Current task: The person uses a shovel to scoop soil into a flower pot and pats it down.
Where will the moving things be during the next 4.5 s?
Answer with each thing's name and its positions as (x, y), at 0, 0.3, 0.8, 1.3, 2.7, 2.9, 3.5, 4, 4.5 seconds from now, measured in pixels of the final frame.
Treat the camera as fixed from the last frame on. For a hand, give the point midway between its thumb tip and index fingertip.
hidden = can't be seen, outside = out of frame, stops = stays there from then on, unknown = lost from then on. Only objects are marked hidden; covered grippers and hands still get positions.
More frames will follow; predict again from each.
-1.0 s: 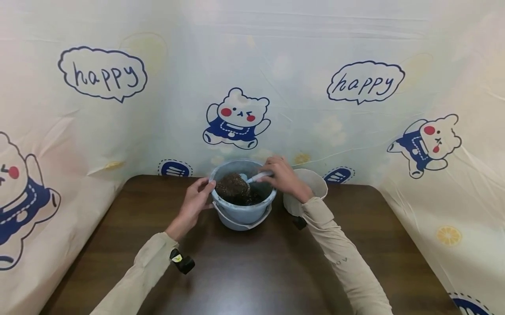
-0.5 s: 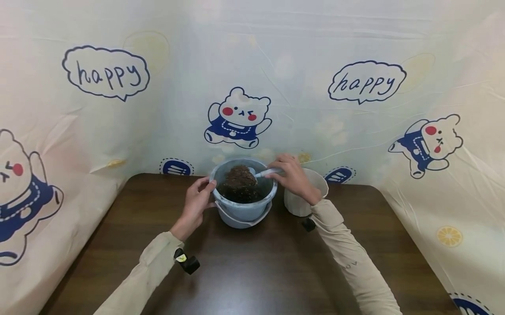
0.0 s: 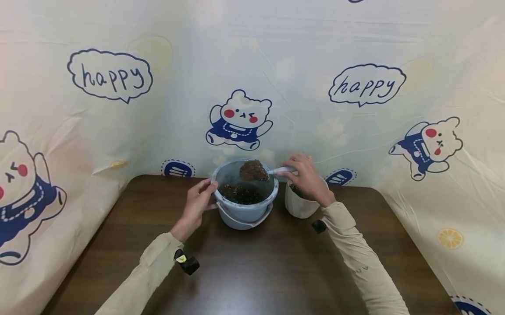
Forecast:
small light blue shovel: (269, 172) (278, 170) (308, 166) (325, 175) (322, 166) (318, 165) (287, 165) (263, 175) (253, 184)
right hand: (272, 172) (282, 171) (312, 169) (332, 175) (334, 167) (329, 165) (298, 167) (268, 168) (252, 179)

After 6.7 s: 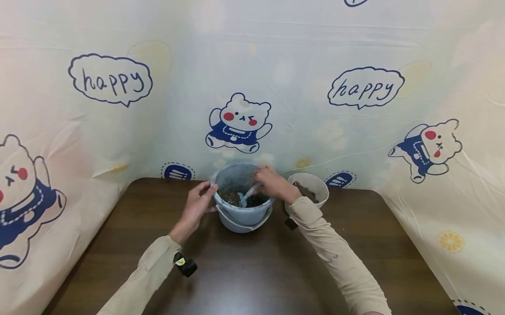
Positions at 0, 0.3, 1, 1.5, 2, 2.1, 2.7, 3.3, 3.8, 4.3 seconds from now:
small light blue shovel: (245, 197) (247, 197) (248, 187) (261, 180) (276, 175) (283, 173) (310, 176) (328, 179) (332, 175) (318, 171)
right hand: (244, 192) (248, 191) (253, 183) (265, 177) (281, 175) (287, 175) (317, 177) (334, 179) (340, 173) (330, 172)

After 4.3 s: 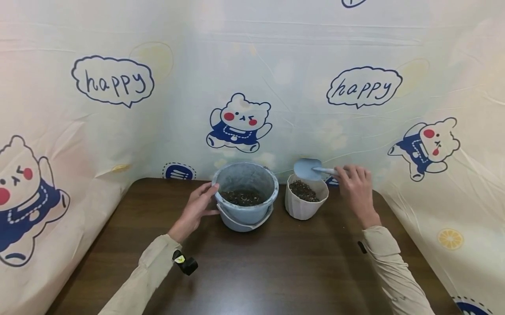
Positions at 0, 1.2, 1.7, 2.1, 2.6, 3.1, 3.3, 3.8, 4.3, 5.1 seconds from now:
small light blue shovel: (318, 170) (257, 190) (250, 195) (246, 198) (245, 197) (246, 193) (245, 191) (248, 187) (254, 182) (286, 172)
right hand: (330, 170) (259, 180) (254, 184) (247, 192) (245, 191) (250, 187) (250, 187) (252, 184) (261, 180) (295, 173)

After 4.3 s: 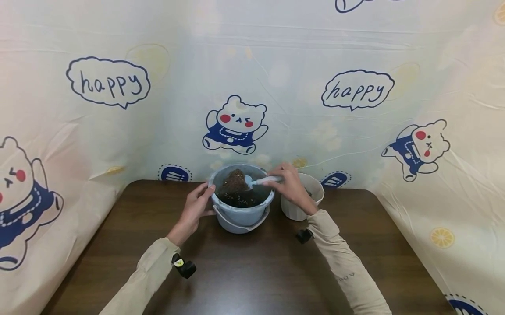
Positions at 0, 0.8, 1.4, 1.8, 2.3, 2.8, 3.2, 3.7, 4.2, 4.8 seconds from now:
small light blue shovel: (251, 183) (282, 173) (308, 175) (324, 176) (327, 174) (317, 171) (295, 166) (255, 181) (249, 189) (240, 195)
right hand: (257, 181) (291, 174) (317, 177) (332, 177) (335, 172) (326, 171) (306, 170) (261, 176) (245, 181) (239, 190)

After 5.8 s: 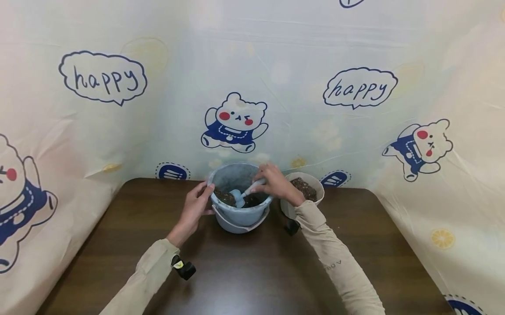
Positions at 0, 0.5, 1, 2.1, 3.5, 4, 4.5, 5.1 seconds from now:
small light blue shovel: (241, 196) (244, 190) (251, 181) (298, 167) (312, 167) (292, 163) (265, 182) (254, 192)
right hand: (244, 188) (248, 185) (257, 177) (306, 167) (321, 167) (303, 168) (269, 174) (255, 185)

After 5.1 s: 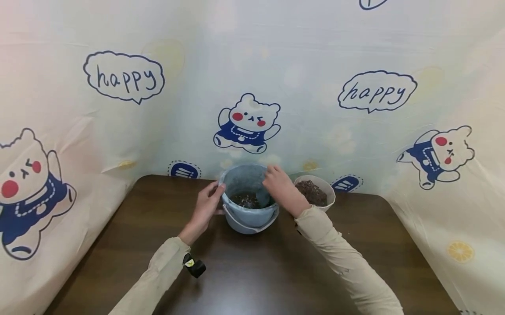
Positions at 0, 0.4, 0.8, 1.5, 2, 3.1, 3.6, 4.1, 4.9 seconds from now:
small light blue shovel: (264, 193) (254, 198) (251, 199) (252, 193) (256, 186) (292, 178) (316, 181) (331, 185) (336, 180)
right hand: (266, 186) (254, 194) (254, 191) (260, 188) (266, 184) (304, 178) (328, 184) (343, 187) (348, 183)

